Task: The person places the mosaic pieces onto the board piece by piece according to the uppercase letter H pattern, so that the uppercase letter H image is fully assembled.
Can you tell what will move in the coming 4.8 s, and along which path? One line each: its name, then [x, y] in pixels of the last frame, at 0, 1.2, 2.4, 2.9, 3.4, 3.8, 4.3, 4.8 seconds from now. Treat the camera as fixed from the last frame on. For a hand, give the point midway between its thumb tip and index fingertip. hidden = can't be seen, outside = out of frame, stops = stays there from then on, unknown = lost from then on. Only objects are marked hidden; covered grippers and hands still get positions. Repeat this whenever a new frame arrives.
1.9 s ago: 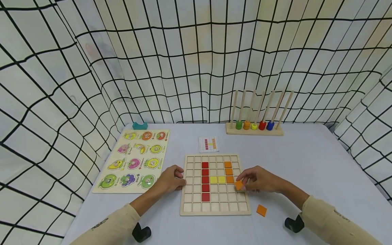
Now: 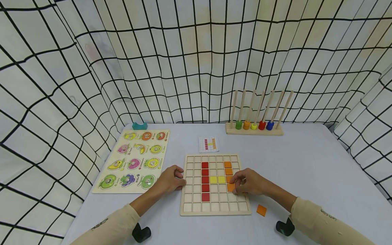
orange square mosaic tile: [262, 210] [262, 210] [262, 210] [261, 210] [261, 210] [261, 210] [262, 207] [260, 199]
right hand: [223, 187] [224, 186] [251, 203] [251, 207] [251, 208] [252, 208] [251, 208] [246, 202]

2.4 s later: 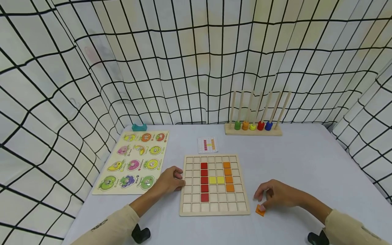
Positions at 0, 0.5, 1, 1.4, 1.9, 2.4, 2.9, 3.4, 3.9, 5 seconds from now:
orange square mosaic tile: [260, 210] [260, 209] [260, 209] [260, 209] [260, 207] [259, 199] [251, 200] [243, 198] [236, 195] hidden
right hand: [249, 202] [250, 207] [250, 208] [251, 208] [250, 208] [245, 202] [239, 201] [232, 197] [228, 195] unknown

